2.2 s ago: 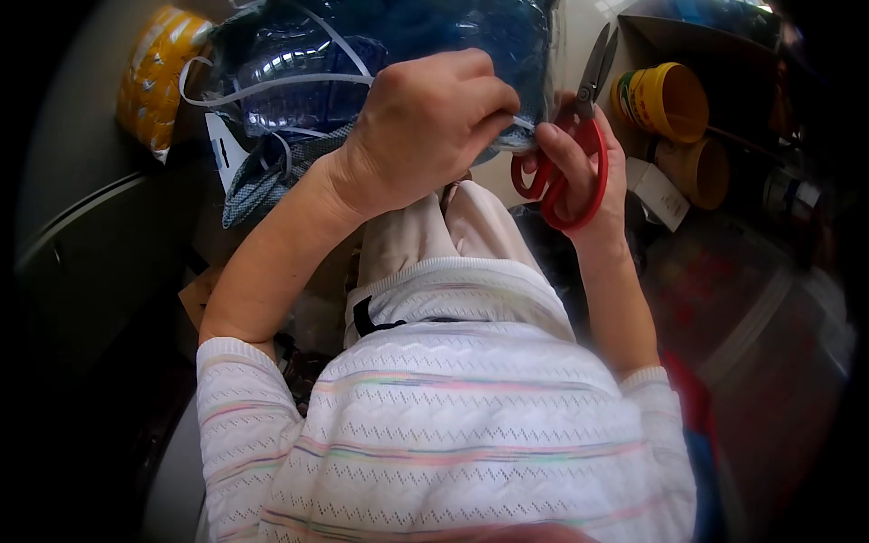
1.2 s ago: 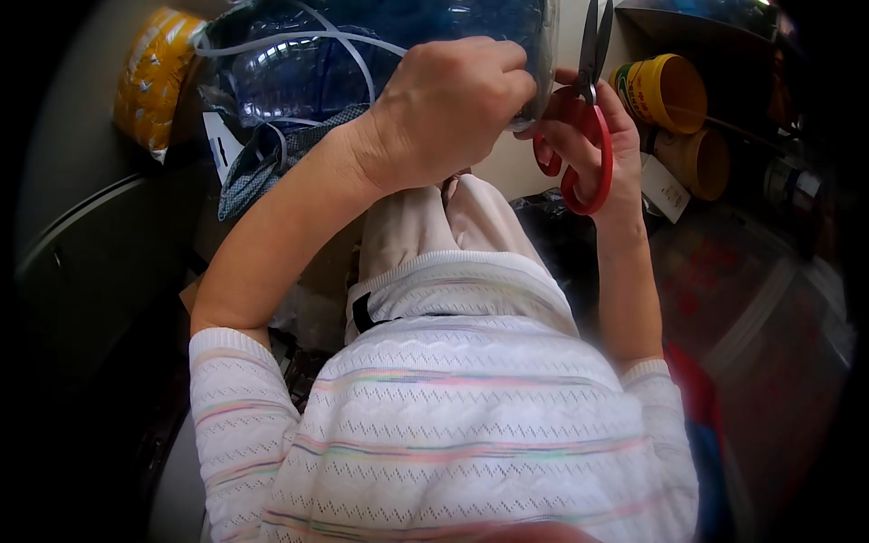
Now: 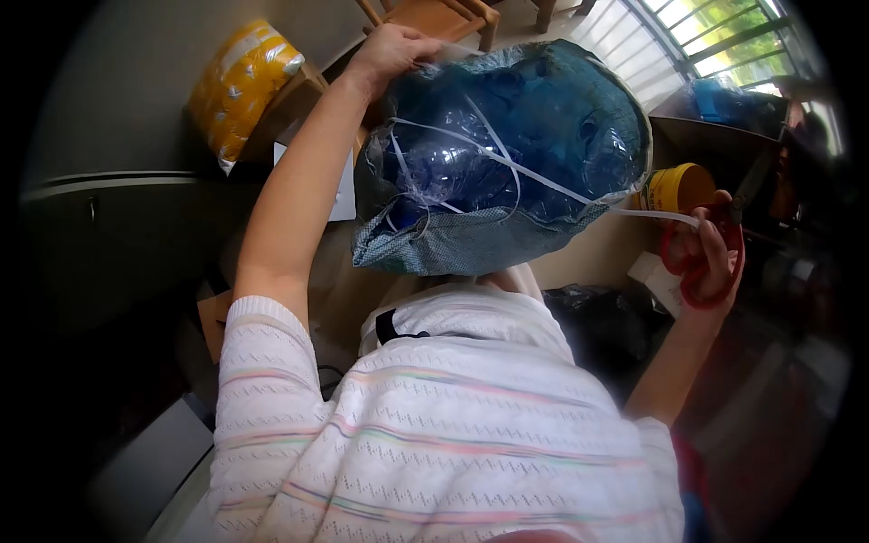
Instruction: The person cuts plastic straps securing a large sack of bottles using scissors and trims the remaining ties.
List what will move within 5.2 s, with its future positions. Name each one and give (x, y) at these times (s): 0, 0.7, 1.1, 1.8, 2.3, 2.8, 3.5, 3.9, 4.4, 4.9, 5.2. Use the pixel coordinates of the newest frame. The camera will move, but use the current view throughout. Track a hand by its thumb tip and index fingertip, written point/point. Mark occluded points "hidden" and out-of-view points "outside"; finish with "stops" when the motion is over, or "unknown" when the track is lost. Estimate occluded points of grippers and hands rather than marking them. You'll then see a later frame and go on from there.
red-handled scissors: (720, 231) (665, 61) (694, 81) (701, 103) (690, 77) (702, 88) (654, 118) (637, 118) (615, 98) (606, 93) (601, 91)
blue woven sack of plastic bottles: (500, 160) (498, 169) (535, 157) (562, 164) (585, 152) (615, 158) (585, 153) (556, 155) (545, 149) stops
white plastic strap: (543, 181) (526, 163) (552, 168) (556, 179) (610, 168) (611, 175) (585, 173) (551, 174) (544, 168) stops
left hand: (446, 43)/(442, 52) (581, 44)/(593, 59) (573, 155)/(569, 124) (582, 83)/(587, 102) outside/(629, 13) (669, 102)/(659, 98) (636, 85)/(631, 79) (571, 63)/(568, 35) (568, 40)/(569, 45) (566, 31)/(560, 29) (571, 28)/(569, 30)
right hand: (708, 233)/(712, 196) (648, 40)/(640, 24) (698, 89)/(675, 59) (695, 97)/(684, 77) (677, 67)/(669, 50) (694, 75)/(687, 60) (643, 117)/(631, 100) (623, 126)/(612, 115) (608, 110)/(593, 100) (597, 107)/(584, 94) (593, 96)/(580, 88)

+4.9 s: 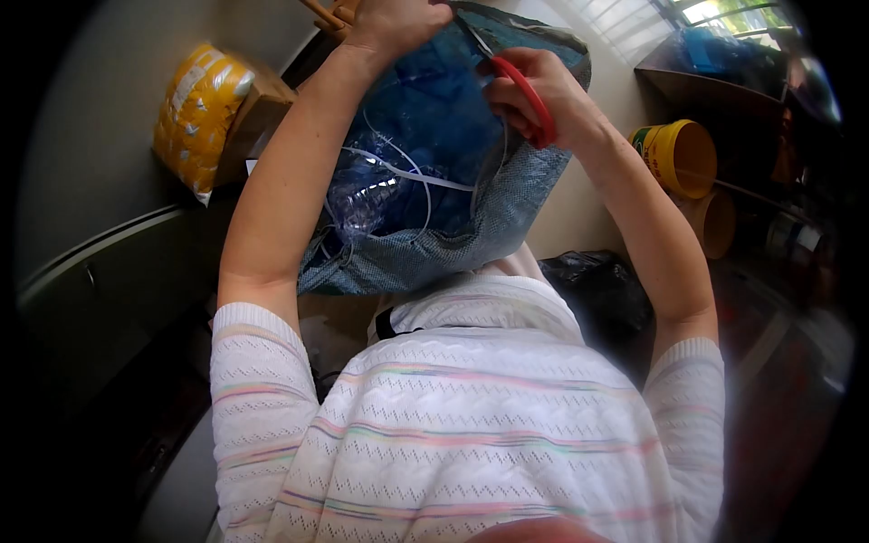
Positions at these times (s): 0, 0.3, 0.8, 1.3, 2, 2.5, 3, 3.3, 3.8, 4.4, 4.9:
red-handled scissors: (504, 71) (496, 70) (478, 66) (492, 75) (482, 61) (476, 63) (474, 59) (474, 56) (471, 44) (466, 40) (472, 44)
blue woven sack of plastic bottles: (428, 156) (428, 157) (421, 159) (419, 155) (418, 157) (419, 155) (415, 157) (418, 157) (410, 163) stops
white plastic strap: (432, 181) (428, 179) (422, 180) (417, 181) (416, 174) (416, 173) (413, 171) (414, 169) stops
left hand: (439, 7)/(436, 5) (441, 1)/(444, 3) (438, 8)/(443, 12) (427, 5)/(429, 15) (426, 12)/(425, 25) (422, 13)/(424, 24) (418, 19)/(412, 30) (421, 33)/(421, 37) (417, 40)/(426, 33) stops
right hand: (487, 94)/(478, 77) (479, 82)/(472, 71) (464, 82)/(461, 67) (478, 97)/(469, 86) (466, 78)/(463, 61) (457, 76)/(463, 54) (457, 78)/(454, 55) (458, 71)/(459, 47) (453, 59)/(449, 40) (443, 58)/(441, 46) (450, 58)/(450, 45)

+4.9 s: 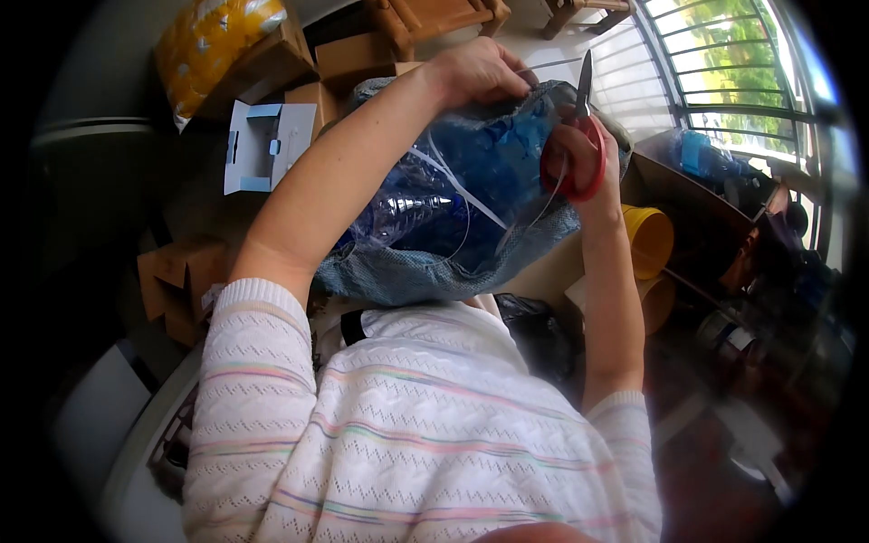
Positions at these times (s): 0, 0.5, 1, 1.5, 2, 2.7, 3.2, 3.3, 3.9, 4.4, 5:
red-handled scissors: (578, 125) (569, 122) (574, 126) (564, 139) (566, 135) (557, 124) (574, 145) (574, 135) (563, 114) stops
blue woven sack of plastic bottles: (462, 197) (458, 196) (460, 196) (472, 186) stops
left hand: (529, 91)/(537, 87) (529, 84)/(536, 83) (531, 90)/(535, 79) (518, 52)/(522, 55) (525, 47)/(526, 51) (536, 56)/(536, 52) (521, 59)/(517, 64) (524, 61)/(519, 69) (518, 70)/(519, 73) (523, 73)/(515, 75) (529, 74)/(522, 70)
right hand: (557, 127)/(555, 111) (549, 125)/(547, 110) (553, 125)/(553, 110) (547, 154)/(535, 142) (550, 151)/(536, 136) (537, 132)/(526, 123) (556, 154)/(547, 138) (554, 143)/(547, 127) (540, 118)/(542, 101) (540, 113)/(544, 97) (539, 109)/(542, 92)

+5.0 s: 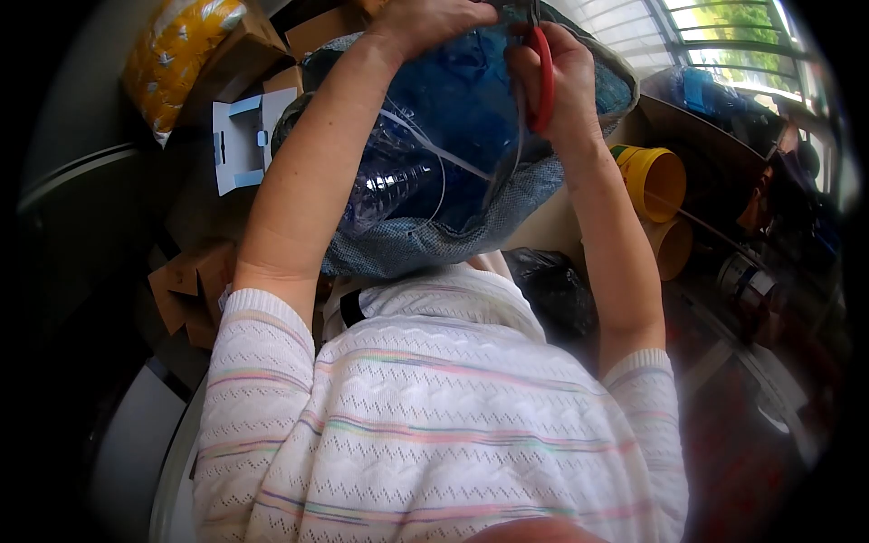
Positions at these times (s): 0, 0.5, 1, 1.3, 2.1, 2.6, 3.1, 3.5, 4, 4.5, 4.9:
red-handled scissors: (538, 45) (546, 43) (547, 43) (548, 44) (547, 43) (552, 38) (646, 198) (601, 215) (616, 212) (612, 204) (608, 208)
blue woven sack of plastic bottles: (445, 138) (445, 138) (448, 144) (449, 141) (445, 144) (449, 145) (497, 162) (488, 167) (494, 173) (477, 161) (482, 165)
white plastic strap: (451, 159) (448, 157) (450, 148) (451, 148) (450, 149) (453, 149) (493, 153) (489, 165) (491, 170) (418, 114) (482, 165)
left hand: (490, 11)/(484, 9) (500, 5)/(496, 17) (499, 11)/(499, 8) (494, 11)/(494, 10) (504, 15)/(506, 22) (512, 12)/(513, 12) (568, 84)/(569, 82) (605, 150)/(586, 124) (599, 145)/(590, 127) (592, 141)/(582, 126) (590, 139)/(579, 128)
right hand: (509, 47)/(511, 29) (518, 45)/(519, 28) (517, 45)/(519, 33) (519, 46)/(519, 33) (516, 44)/(517, 32) (524, 38)/(527, 29) (628, 199)/(632, 177) (591, 221)/(599, 200) (617, 219)/(620, 196) (607, 213)/(613, 187) (608, 221)/(610, 195)

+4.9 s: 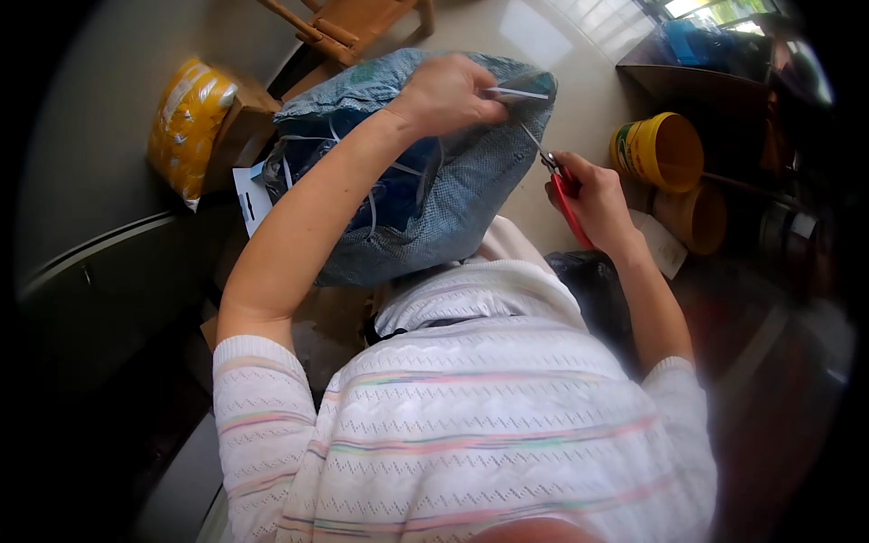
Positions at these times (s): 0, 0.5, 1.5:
red-handled scissors: (554, 174) (553, 173) (534, 160)
white plastic strap: (405, 168) (403, 171) (345, 149)
right hand: (558, 187)/(553, 160) (556, 185)/(551, 158) (527, 170)/(518, 158)

